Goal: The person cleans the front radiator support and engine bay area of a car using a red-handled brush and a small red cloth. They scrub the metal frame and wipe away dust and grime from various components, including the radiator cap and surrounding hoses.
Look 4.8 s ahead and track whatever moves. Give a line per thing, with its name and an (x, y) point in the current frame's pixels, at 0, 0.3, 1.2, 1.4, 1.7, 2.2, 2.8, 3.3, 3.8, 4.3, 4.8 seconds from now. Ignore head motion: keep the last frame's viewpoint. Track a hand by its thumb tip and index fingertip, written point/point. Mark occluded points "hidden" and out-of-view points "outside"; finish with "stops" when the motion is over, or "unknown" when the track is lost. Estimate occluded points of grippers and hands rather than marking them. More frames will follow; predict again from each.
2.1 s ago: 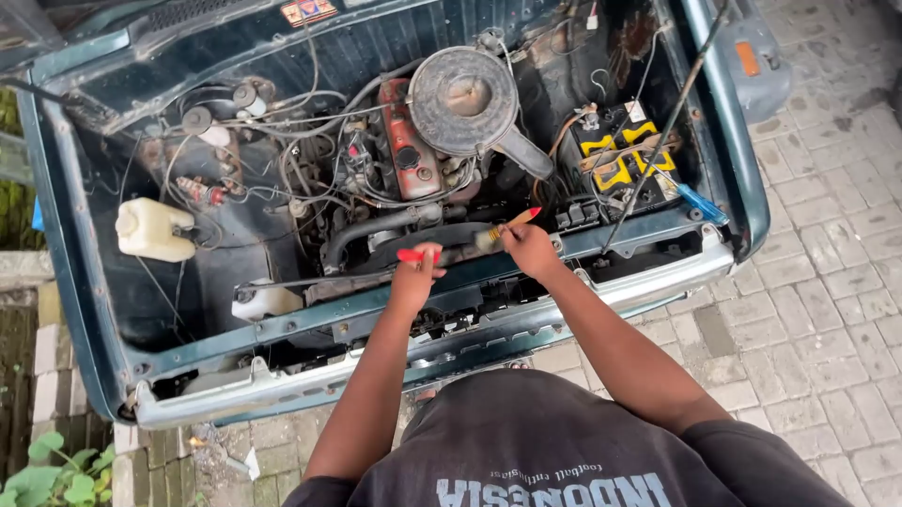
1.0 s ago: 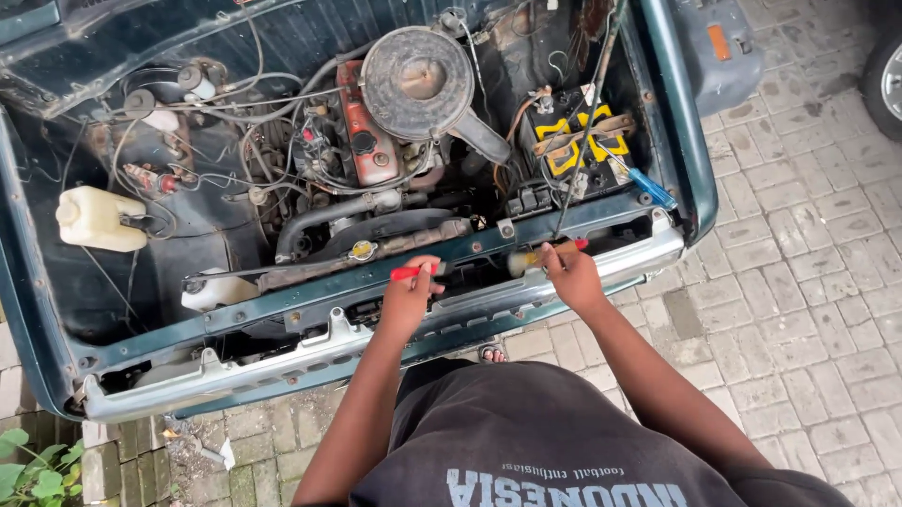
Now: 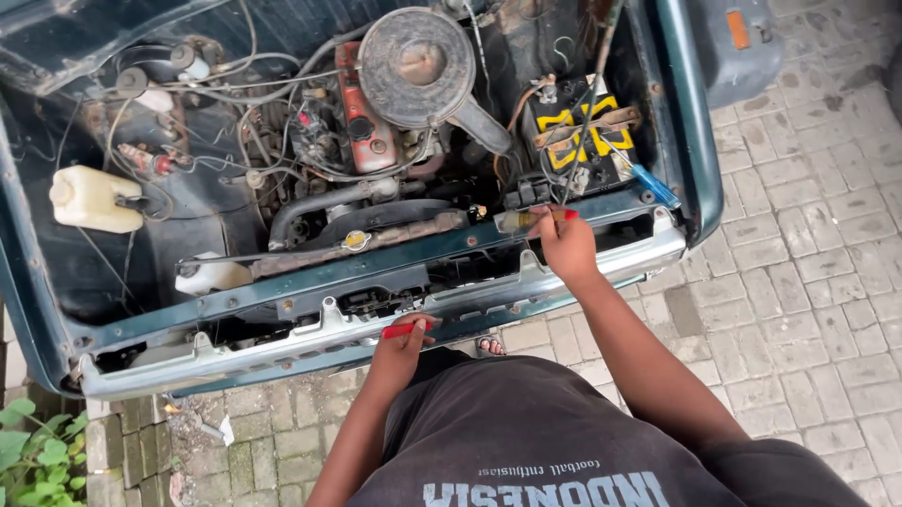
red-handled flat brush: (409, 328) (385, 344) (321, 333) (288, 339) (239, 355) (195, 312) (171, 309) (162, 310) (160, 325) (147, 334) (179, 303)
round wooden brush with red tip: (537, 217) (538, 253) (451, 282) (450, 262) (392, 306) (347, 317) (326, 279) (285, 268) (250, 255) (245, 245) (245, 266)
left hand: (420, 320)/(435, 319) (393, 333)/(409, 329) (330, 325)/(348, 321) (297, 332)/(316, 330) (245, 349)/(269, 347) (197, 308)/(220, 305) (175, 304)/(198, 301) (163, 305)/(185, 301) (164, 320)/(182, 316) (152, 331)/(175, 332) (180, 297)/(200, 293)
right hand: (543, 211)/(527, 231) (533, 244)/(537, 249) (450, 276)/(450, 295) (454, 258)/(450, 254) (390, 302)/(387, 313) (348, 310)/(337, 314) (329, 274)/(323, 277) (291, 267)/(279, 268) (251, 256)/(243, 249) (243, 243)/(238, 244) (244, 262)/(243, 260)

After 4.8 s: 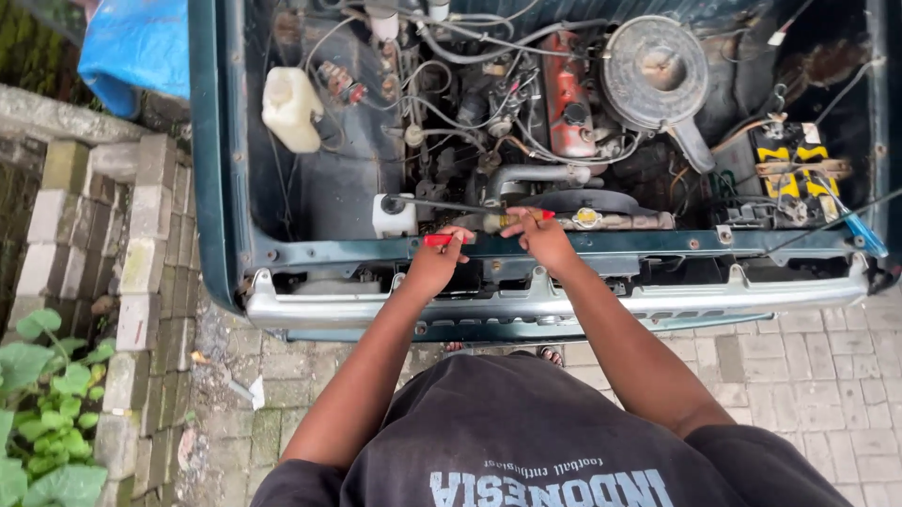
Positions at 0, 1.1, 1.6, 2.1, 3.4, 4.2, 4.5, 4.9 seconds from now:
red-handled flat brush: (448, 239) (543, 214) (544, 216) (594, 214) (615, 219) (531, 224) (530, 237) (537, 237)
round wooden brush with red tip: (516, 218) (688, 228) (633, 237) (670, 238) (687, 222) (616, 217) (637, 236) (638, 244)
left hand: (456, 233)/(471, 234) (550, 210)/(564, 212) (552, 212)/(565, 212) (604, 209)/(613, 211) (626, 213)/(637, 208) (542, 220)/(551, 216) (542, 230)/(551, 226) (544, 232)/(555, 228)
right hand: (525, 213)/(507, 212) (695, 225)/(678, 218) (635, 238)/(622, 226) (684, 237)/(664, 230) (712, 217)/(686, 215) (640, 208)/(611, 211) (652, 228)/(627, 236) (658, 242)/(634, 240)

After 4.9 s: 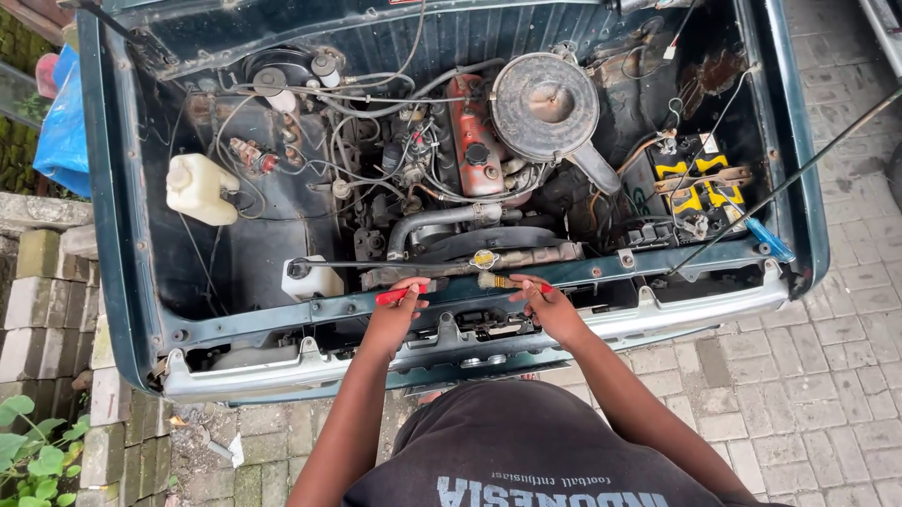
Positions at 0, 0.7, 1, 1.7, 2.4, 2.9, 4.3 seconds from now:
red-handled flat brush: (406, 292) (423, 293) (430, 295) (405, 278) (384, 297) (372, 329) (367, 365)
round wooden brush with red tip: (514, 283) (521, 292) (522, 296) (591, 264) (490, 308) (492, 303) (449, 336)
left hand: (410, 286)/(426, 279) (429, 287)/(445, 282) (435, 290)/(452, 286) (412, 276)/(422, 271) (395, 294)/(406, 286) (379, 327)/(388, 319) (374, 365)/(385, 359)
right hand: (529, 281)/(514, 279) (537, 291)/(521, 289) (540, 295)/(523, 292) (592, 258)/(587, 279) (505, 300)/(487, 302) (502, 305)/(487, 298) (451, 342)/(449, 337)

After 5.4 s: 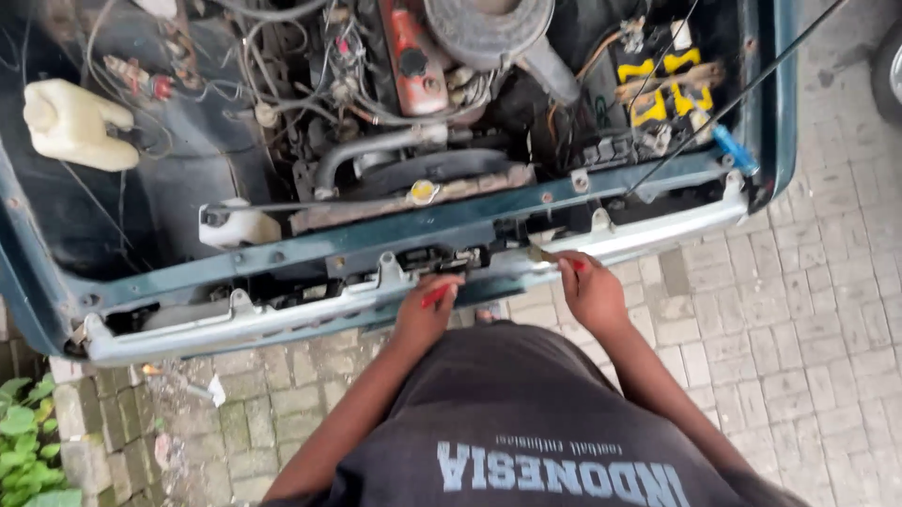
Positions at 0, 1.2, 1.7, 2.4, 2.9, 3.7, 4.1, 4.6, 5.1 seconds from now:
red-handled flat brush: (438, 293) (579, 243) (442, 266) (388, 274) (333, 289) (227, 335) (162, 363) (188, 363) (262, 314)
round wooden brush with red tip: (555, 259) (635, 228) (573, 237) (458, 245) (397, 265) (300, 293) (211, 323) (268, 316) (395, 303)
left hand: (452, 287)/(463, 279) (588, 243)/(605, 237) (451, 255)/(459, 245) (395, 267)/(403, 256) (343, 282)/(350, 271) (238, 324)/(246, 314) (168, 359)/(177, 345) (198, 355)/(207, 343) (272, 308)/(282, 298)
right hand: (561, 263)/(559, 258) (639, 230)/(625, 226) (577, 233)/(564, 236) (457, 247)/(449, 239) (397, 264)/(389, 258) (291, 299)/(301, 295) (212, 329)/(199, 319) (267, 323)/(260, 313) (394, 303)/(386, 295)

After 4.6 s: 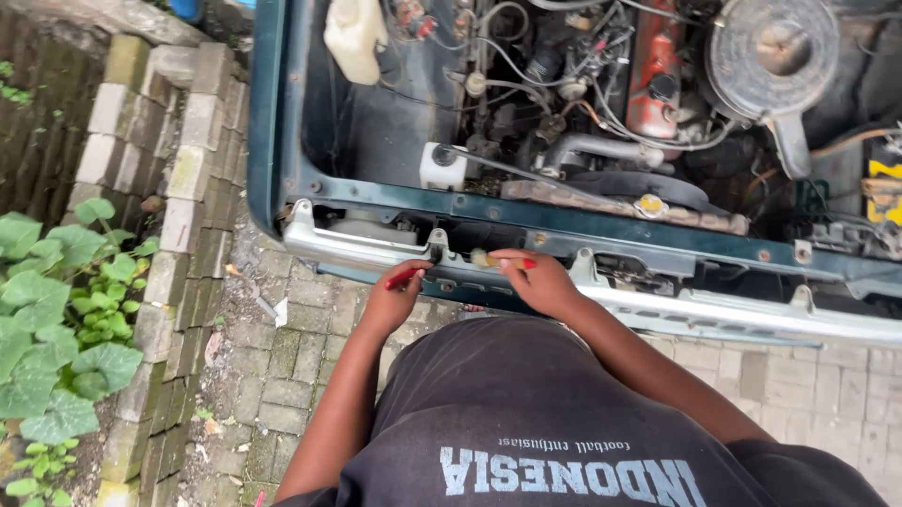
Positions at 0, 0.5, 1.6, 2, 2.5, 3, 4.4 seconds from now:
red-handled flat brush: (407, 275) (505, 257) (622, 259) (638, 259) (711, 278) (718, 288) (667, 268)
round wooden brush with red tip: (503, 261) (612, 294) (805, 319) (754, 326) (809, 337) outside (772, 279)
left hand: (421, 271)/(429, 263) (518, 255)/(529, 249) (635, 262)/(644, 261) (651, 263)/(656, 260) (726, 281)/(732, 280) (731, 289)/(735, 288) (686, 266)/(691, 262)
right hand: (505, 266)/(492, 255) (614, 294)/(603, 283) (814, 325)/(806, 311) (758, 324)/(742, 320) (814, 329)/(794, 336) outside (782, 287)/(758, 271)

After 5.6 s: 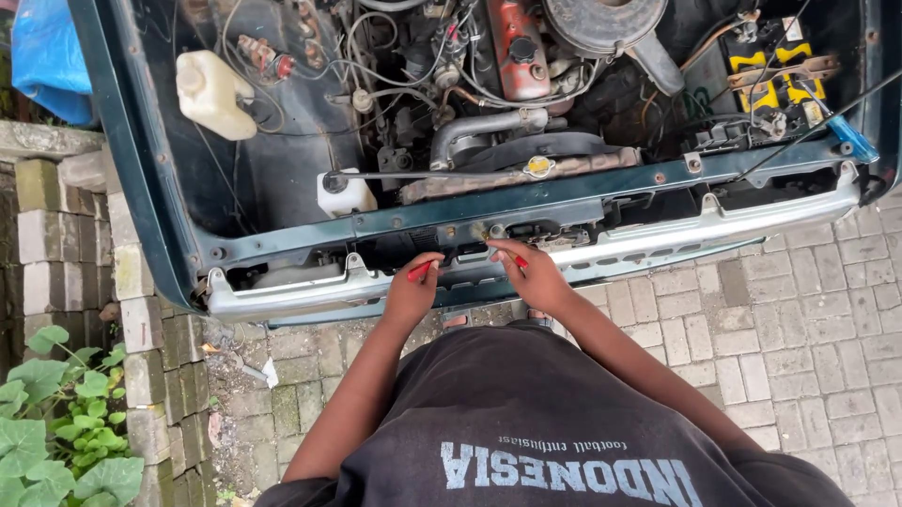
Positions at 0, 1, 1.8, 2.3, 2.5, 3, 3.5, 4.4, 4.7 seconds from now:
red-handled flat brush: (424, 268) (322, 322) (379, 263) (368, 218) (346, 232) (332, 237) (420, 186) (573, 166) (561, 168)
round wooden brush with red tip: (500, 248) (364, 295) (496, 224) (500, 210) (465, 192) (459, 171) (592, 158) (643, 165) (689, 160)
left hand: (433, 266)/(445, 257) (326, 316)/(335, 305) (389, 256)/(402, 246) (363, 214)/(391, 206) (345, 219)/(367, 220) (333, 228)/(351, 219) (429, 183)/(441, 177) (584, 162)/(597, 155) (571, 164)/(585, 162)
right hand: (504, 255)/(487, 242) (368, 299)/(352, 291) (502, 236)/(486, 215) (513, 208)/(491, 203) (470, 192)/(458, 189) (472, 165)/(454, 166) (604, 152)/(592, 163) (655, 158)/(642, 161) (686, 166)/(684, 151)

